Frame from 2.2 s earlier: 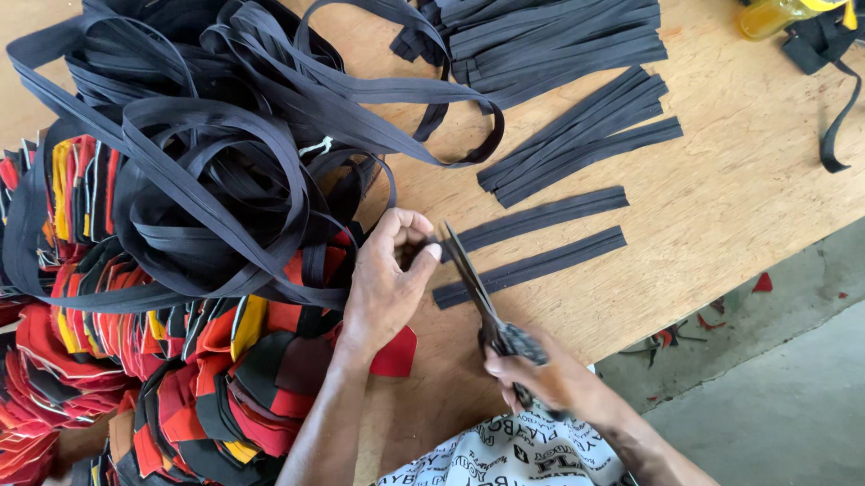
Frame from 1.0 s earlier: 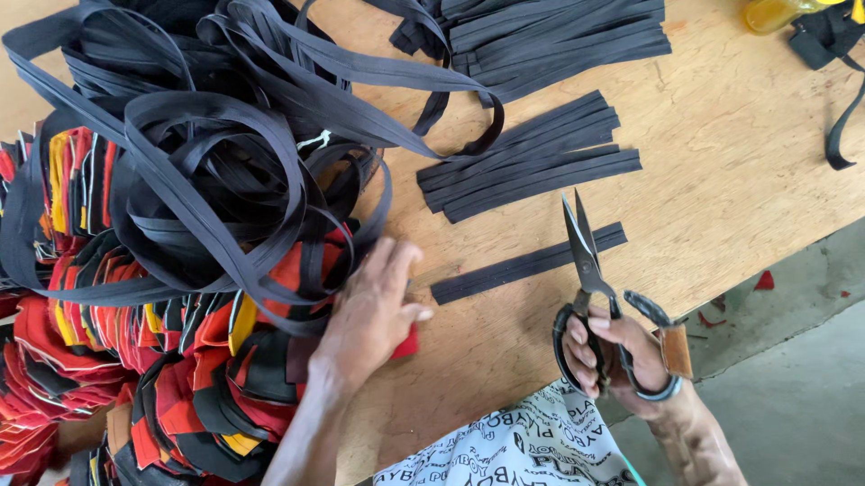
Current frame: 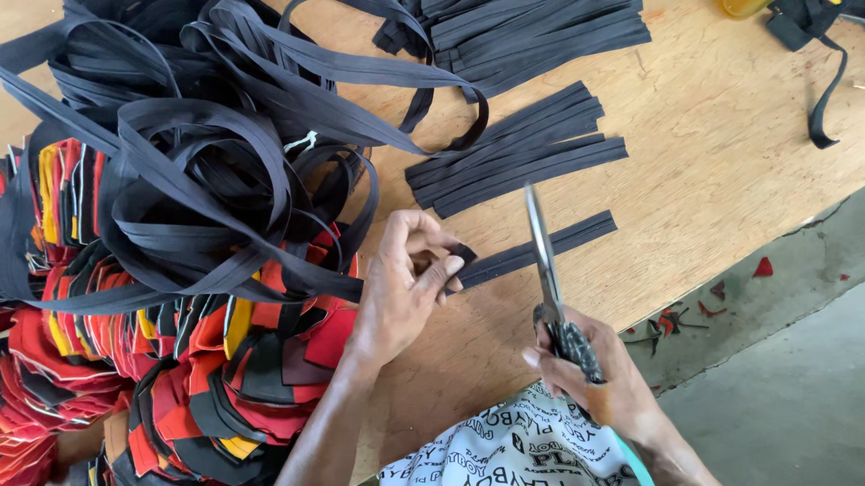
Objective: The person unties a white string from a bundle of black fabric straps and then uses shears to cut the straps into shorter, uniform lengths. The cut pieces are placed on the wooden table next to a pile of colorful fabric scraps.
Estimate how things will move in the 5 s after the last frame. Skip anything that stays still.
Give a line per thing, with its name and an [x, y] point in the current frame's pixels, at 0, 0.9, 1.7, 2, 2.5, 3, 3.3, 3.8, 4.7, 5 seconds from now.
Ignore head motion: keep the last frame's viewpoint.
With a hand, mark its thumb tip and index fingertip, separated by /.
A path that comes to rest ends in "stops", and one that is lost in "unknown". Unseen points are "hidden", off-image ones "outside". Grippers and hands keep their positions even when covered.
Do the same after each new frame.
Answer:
large black-handled shears: [557, 313] [587, 265] [615, 344] [627, 326] [635, 318] [639, 312] [635, 312] [633, 311] [497, 334] [494, 326]
long tangled black strap: [223, 223] [230, 205] [244, 194] [251, 193] [254, 195] [248, 195] [235, 223] [230, 226] stops
left hand: [458, 255]/[442, 236] [476, 296]/[479, 281] [538, 229]/[526, 232] [544, 224]/[529, 230] [547, 227]/[532, 234] [476, 261]/[470, 232] [422, 275]/[417, 245] [415, 277]/[406, 243] [438, 253]/[411, 208] [442, 251]/[414, 214]
right hand: [531, 354]/[550, 355] [541, 298]/[551, 291] [609, 374]/[602, 395] [630, 353]/[613, 377] [646, 344]/[622, 368] [653, 330]/[636, 363] [645, 330]/[629, 362] [641, 329]/[628, 362] [504, 387]/[503, 326] [494, 367]/[498, 325]

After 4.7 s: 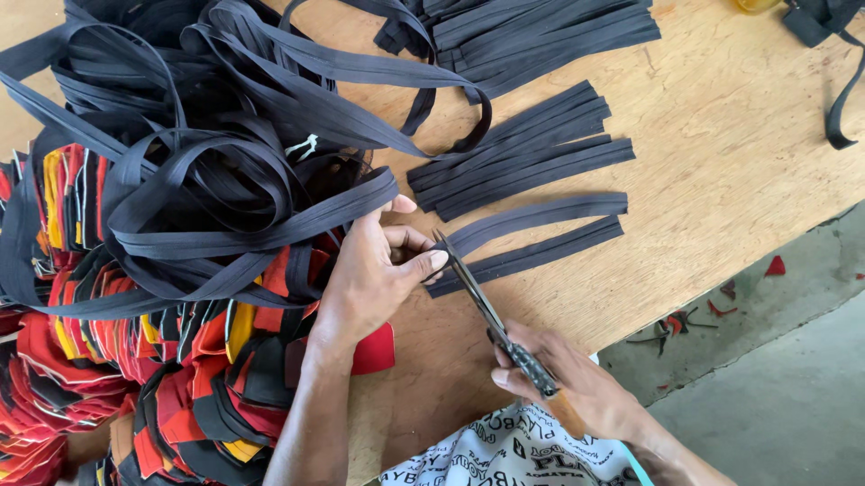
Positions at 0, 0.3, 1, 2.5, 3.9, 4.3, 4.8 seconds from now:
large black-handled shears: [500, 335] [497, 327] [603, 315] [624, 238] [663, 319] [663, 300] [662, 295]
long tangled black strap: [227, 227] [226, 227] [229, 221] [216, 211] [240, 216] [242, 215] [236, 220]
short black strip: [534, 216] [538, 214] [607, 194] [543, 152] hidden hidden hidden
left hand: [438, 255]/[411, 208] [443, 252]/[414, 215] [447, 270]/[503, 233] [435, 238]/[461, 190] [617, 209]/[617, 162] [615, 207]/[613, 166] [501, 252]/[494, 202]
right hand: [506, 389]/[507, 328] [496, 369]/[501, 326] [593, 356]/[606, 374] [621, 263]/[636, 291] [670, 358]/[640, 374] [669, 333]/[642, 354] [675, 328]/[649, 351]

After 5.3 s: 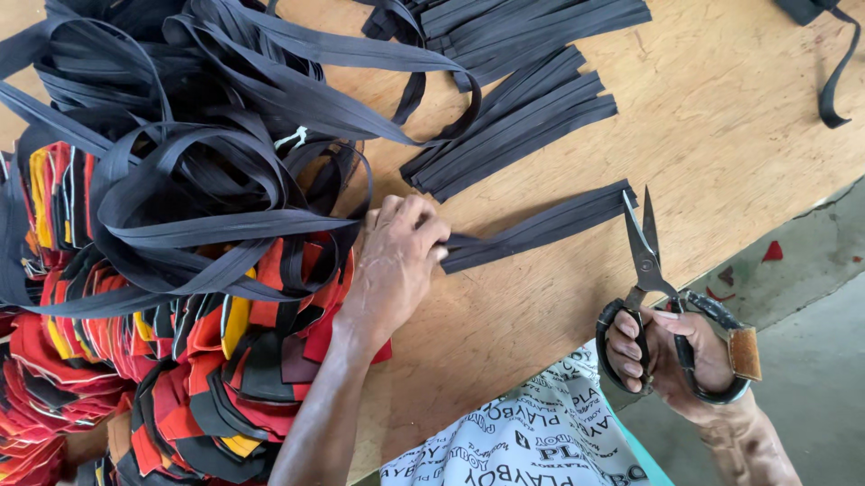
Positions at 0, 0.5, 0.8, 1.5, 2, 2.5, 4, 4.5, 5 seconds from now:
large black-handled shears: [650, 281] [652, 283] [652, 278] [652, 279] [652, 278] [627, 309] [492, 320] [605, 286] [636, 267]
short black strip: hidden hidden hidden hidden hidden hidden [536, 195] [534, 191] [537, 169]
left hand: [443, 253]/[443, 242] [439, 256]/[425, 227] [433, 254]/[419, 223] [433, 254]/[416, 221] [431, 253]/[414, 218] [431, 247]/[410, 210] [438, 240]/[410, 211] [432, 250]/[465, 213] [467, 241]/[464, 222]
right hand: [663, 313]/[639, 336] [662, 312]/[641, 337] [664, 311]/[641, 333] [662, 309]/[639, 333] [660, 307]/[641, 332] [609, 342]/[614, 354] [487, 346]/[506, 354] [606, 326]/[594, 345] [649, 298]/[633, 322]

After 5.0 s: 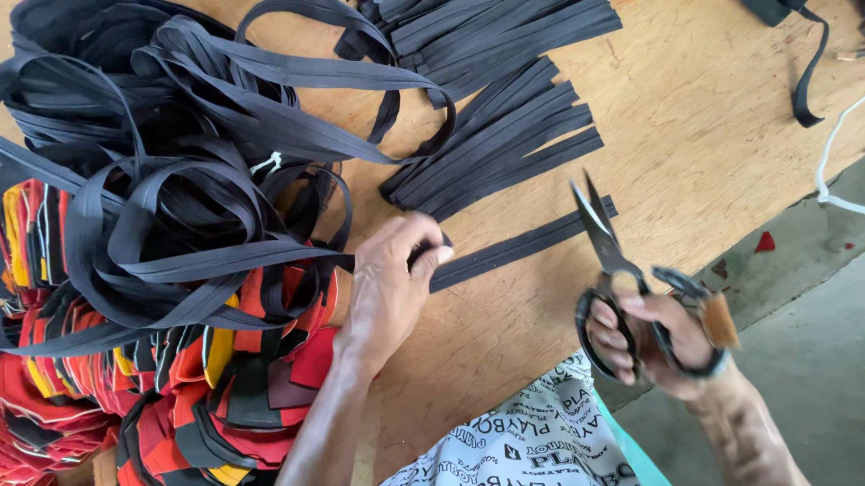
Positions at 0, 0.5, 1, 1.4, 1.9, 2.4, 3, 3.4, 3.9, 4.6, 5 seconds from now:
large black-handled shears: [616, 267] [658, 302] [643, 293] [645, 290] [638, 291] [635, 290] [522, 356] [484, 328] [480, 326] [585, 296] [602, 281]
long tangled black strap: [196, 246] [217, 245] [212, 240] [211, 239] [204, 242] [201, 245] [200, 249] [199, 252] [196, 253] [200, 246] [207, 235]
short black strip: hidden hidden hidden hidden hidden hidden [513, 204] [516, 204] [515, 205] [526, 184] [526, 184]
left hand: [447, 251]/[443, 233] [577, 229]/[572, 187] [585, 214]/[567, 169] [576, 212]/[553, 179] [426, 266]/[415, 233] [416, 268]/[403, 235] [422, 257]/[397, 232] [428, 253]/[398, 237] [422, 250]/[388, 235] [439, 259]/[462, 228] [480, 244]/[501, 215]
right hand: [630, 297]/[617, 321] [668, 348]/[644, 362] [654, 335]/[631, 350] [658, 316]/[643, 347] [655, 323]/[634, 347] [650, 322]/[628, 343] [538, 399]/[525, 385] [488, 374]/[490, 346] [477, 355]/[494, 364] [592, 331]/[583, 350] [616, 316]/[604, 339]

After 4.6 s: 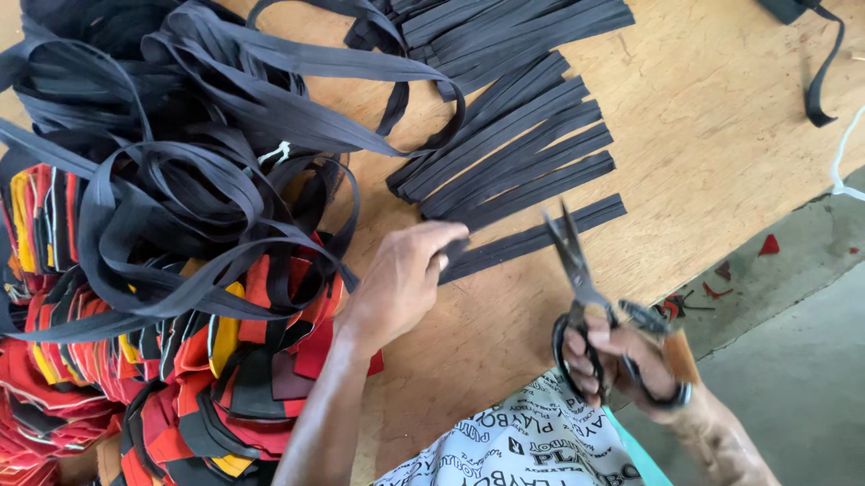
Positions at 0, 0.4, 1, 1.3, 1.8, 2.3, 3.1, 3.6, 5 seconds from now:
large black-handled shears: [587, 294] [605, 280] [614, 284] [635, 280] [636, 301] [637, 292] [639, 288] [633, 288] [485, 318]
long tangled black strap: [203, 236] [209, 225] [221, 219] [206, 237] [220, 229] [220, 228] [212, 234] [205, 237] [198, 237]
left hand: [441, 254]/[464, 224] [482, 240]/[504, 212] [475, 259]/[483, 236] [532, 238]/[533, 232] [588, 202]/[564, 175] [592, 199]/[566, 174] [472, 249]/[460, 216] [420, 265]/[405, 232] [430, 244]/[400, 218]
right hand: [593, 330]/[584, 348] [618, 315]/[605, 338] [624, 328]/[608, 342] [634, 317]/[613, 332] [635, 336]/[617, 352] [637, 329]/[618, 343] [644, 316]/[627, 341] [637, 312]/[623, 341] [476, 348]/[495, 354]

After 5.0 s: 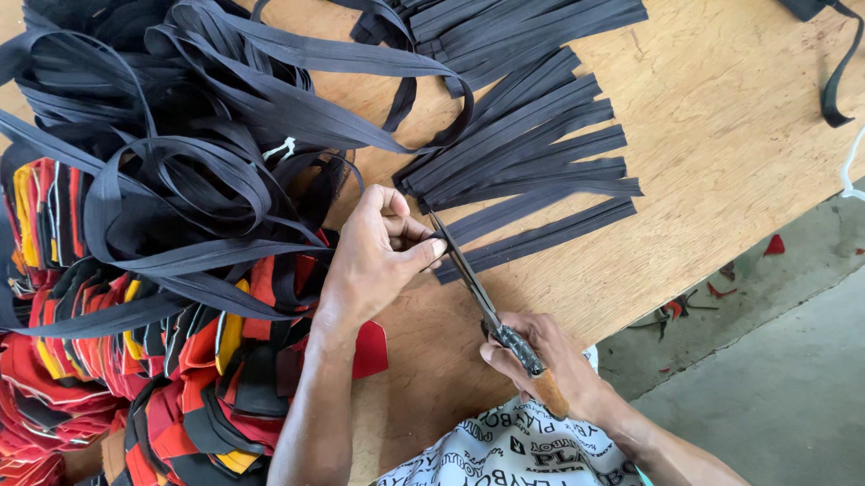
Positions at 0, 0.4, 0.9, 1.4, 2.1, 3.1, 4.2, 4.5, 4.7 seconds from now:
large black-handled shears: [492, 319] [496, 317] [494, 319] [492, 311] [500, 312] [631, 259] [659, 300] stops
long tangled black strap: [205, 232] [211, 229] [213, 229] [211, 229] [209, 233] [214, 237] [228, 235] stops
short black strip: [538, 201] [541, 217] [542, 213] [542, 213] [543, 210] [533, 151] [525, 147] stops
left hand: [438, 243]/[408, 216] [440, 245]/[413, 209] [439, 237]/[413, 208] [437, 236]/[416, 212] [433, 241]/[416, 217] [450, 235]/[484, 178] [591, 199]/[602, 158] [592, 199]/[599, 154] [599, 204]/[591, 164]
right hand: [482, 349]/[501, 356] [494, 360]/[500, 347] [491, 353]/[497, 356] [491, 345]/[506, 325] [495, 344]/[513, 358] [648, 295]/[628, 320] [670, 341]/[643, 357] [670, 331]/[644, 356] [674, 329]/[648, 354]

